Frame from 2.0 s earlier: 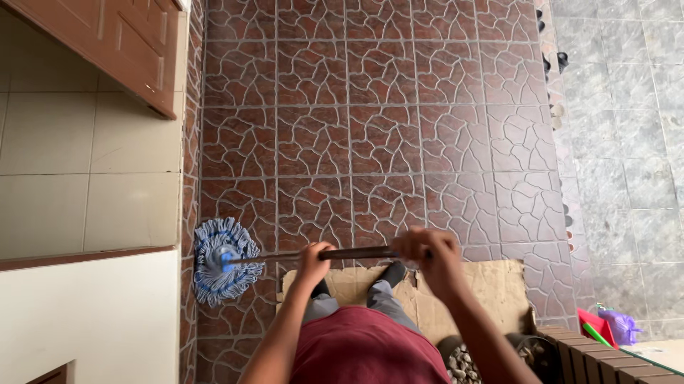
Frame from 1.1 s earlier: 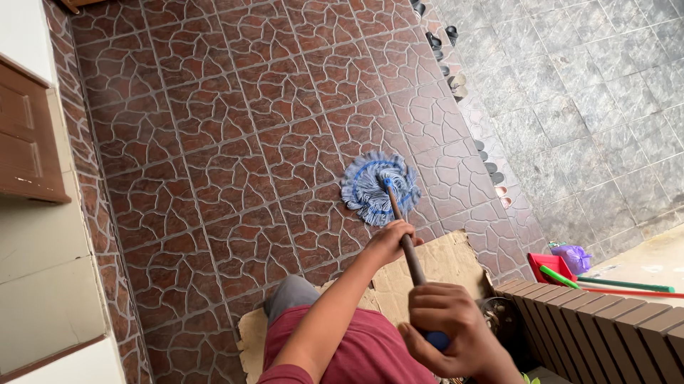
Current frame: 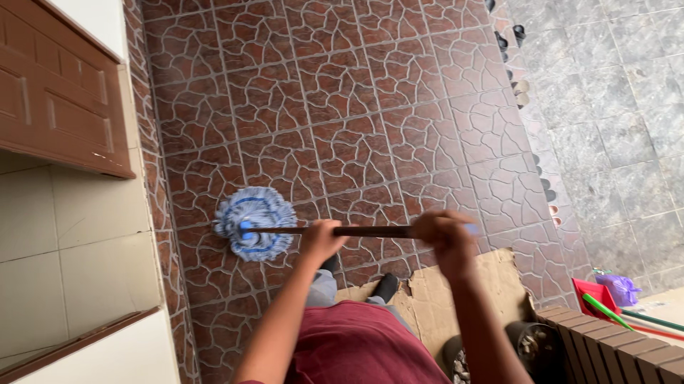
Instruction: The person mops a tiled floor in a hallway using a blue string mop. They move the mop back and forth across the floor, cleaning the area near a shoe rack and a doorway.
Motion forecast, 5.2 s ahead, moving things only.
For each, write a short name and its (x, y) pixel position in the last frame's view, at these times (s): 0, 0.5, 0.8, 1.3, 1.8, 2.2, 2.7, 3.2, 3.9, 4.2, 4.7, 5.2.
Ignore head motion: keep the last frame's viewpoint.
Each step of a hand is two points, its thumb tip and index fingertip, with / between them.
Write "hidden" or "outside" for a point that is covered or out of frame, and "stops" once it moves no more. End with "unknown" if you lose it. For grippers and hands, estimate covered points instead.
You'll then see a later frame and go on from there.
blue string mop with brown handle: (252, 227) (194, 197) (260, 133) (378, 76) (311, 84) (223, 118) (245, 126) (438, 105) (498, 112) (432, 125) (353, 130) (473, 103)
left hand: (351, 231)/(336, 237) (301, 211)/(303, 211) (371, 199)/(375, 191) (380, 162)/(378, 160) (371, 172)/(369, 165) (320, 172)/(309, 168) (347, 187)/(347, 183) (476, 196)/(474, 198) (511, 208)/(506, 201) (488, 206)/(474, 198) (424, 199)/(431, 187) (521, 198)/(526, 197)
right hand: (443, 221)/(433, 234) (369, 198)/(362, 207) (469, 188)/(460, 217) (308, 167)/(312, 170) (439, 158)/(413, 179) (414, 120)/(395, 133) (471, 131)/(449, 152) (605, 196)/(578, 227) outside/(665, 238) outside/(672, 231) (590, 173)/(577, 189) outside

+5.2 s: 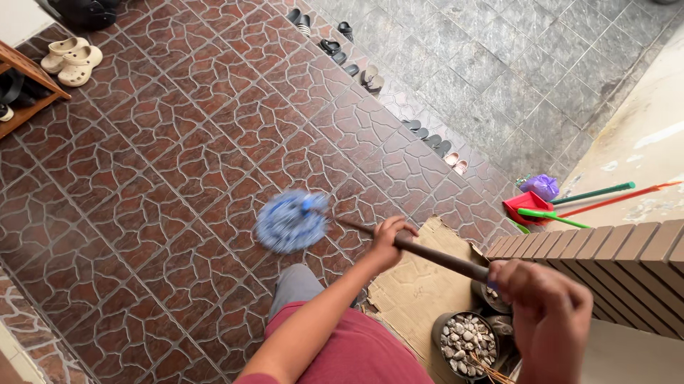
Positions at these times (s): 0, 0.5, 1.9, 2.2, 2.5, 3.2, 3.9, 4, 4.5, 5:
blue string mop with brown handle: (303, 211) (314, 141) (159, 171) (256, 112) (315, 82) (211, 105) (220, 117) (248, 109) (341, 81) (318, 134)
left hand: (410, 238)/(414, 235) (373, 216)/(364, 211) (295, 219)/(295, 216) (339, 187)/(342, 185) (340, 170)/(338, 159) (296, 177)/(281, 176) (317, 183)/(318, 181) (330, 181)/(332, 181) (356, 175)/(351, 166) (380, 224)/(362, 222)
right hand: (536, 274)/(526, 310) (358, 275)/(357, 286) (358, 171)/(334, 202) (338, 195)/(328, 217) (278, 170)/(282, 182) (329, 119)/(308, 145) (367, 139)/(351, 169) (366, 153)/(347, 182) (308, 186)/(311, 200) (408, 204)/(404, 252)

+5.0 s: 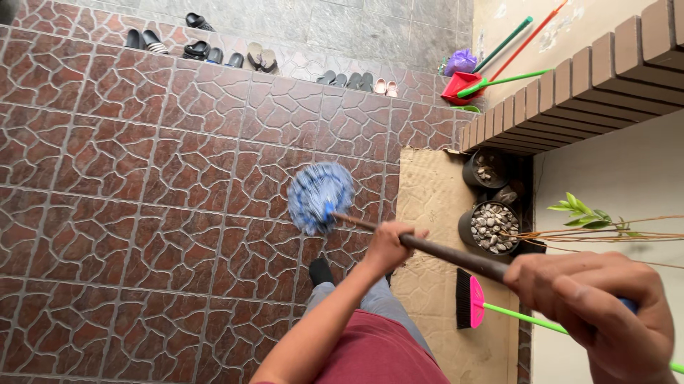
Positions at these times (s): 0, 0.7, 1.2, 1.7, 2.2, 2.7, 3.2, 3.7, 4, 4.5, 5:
blue string mop with brown handle: (325, 208) (297, 158) (285, 118) (232, 199) (169, 295) (224, 171) (247, 111) (305, 182) (347, 269) (309, 251) (241, 150)
left hand: (426, 234)/(406, 243) (360, 208)/(352, 212) (352, 183)/(342, 176) (343, 200)/(339, 197) (294, 232)/(294, 225) (334, 184)/(339, 177) (314, 187)/(311, 168) (392, 235)/(376, 234) (424, 317)/(400, 315) (383, 311)/(375, 308) (289, 237)/(291, 212)
right hand: (566, 284)/(587, 327) (379, 313)/(403, 318) (360, 232)/(364, 241) (431, 149)/(429, 177) (346, 150)/(349, 168) (392, 180)/(391, 214) (317, 225)/(329, 243) (454, 306)/(468, 339) outside outside (303, 317)/(311, 338)

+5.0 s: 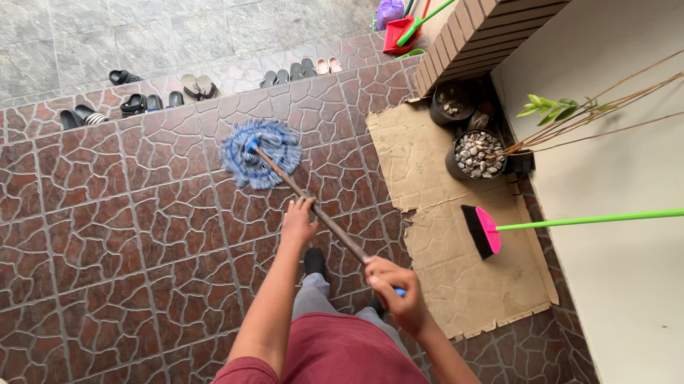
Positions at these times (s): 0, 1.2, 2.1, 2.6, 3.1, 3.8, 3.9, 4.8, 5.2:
blue string mop with brown handle: (256, 149) (330, 287) (227, 185) (305, 257) (311, 272) (195, 157) (198, 159) (385, 241) (345, 203)
left hand: (318, 225)/(314, 201) (410, 314)/(397, 318) (295, 245)/(291, 220) (403, 297)/(389, 299) (396, 308)/(383, 308) (277, 241)/(265, 219) (277, 242)/(265, 221) (444, 304)/(428, 306) (406, 264)/(398, 261)
right hand: (374, 282)/(387, 298) outside (338, 346)/(353, 348) outside outside (302, 300)/(314, 302) (311, 298)/(324, 302) outside outside

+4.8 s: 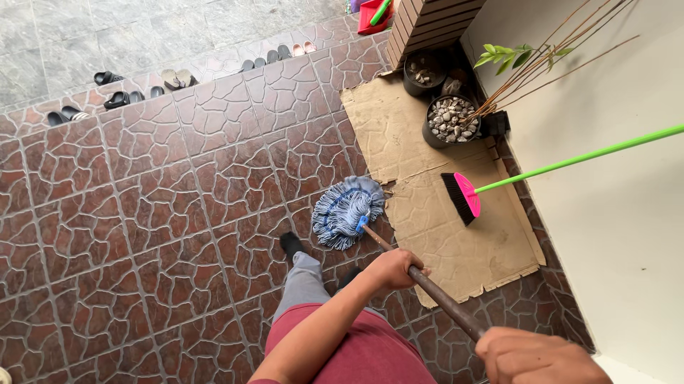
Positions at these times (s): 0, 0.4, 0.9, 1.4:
blue string mop with brown handle: (358, 220) (317, 189) (216, 119) (235, 121)
left hand: (430, 274)/(416, 279) (391, 241)/(384, 240) (277, 201)/(269, 179) (311, 191)/(303, 186)
right hand: outside (514, 331)/(514, 338) (314, 235)/(317, 240) (362, 240)/(375, 239)

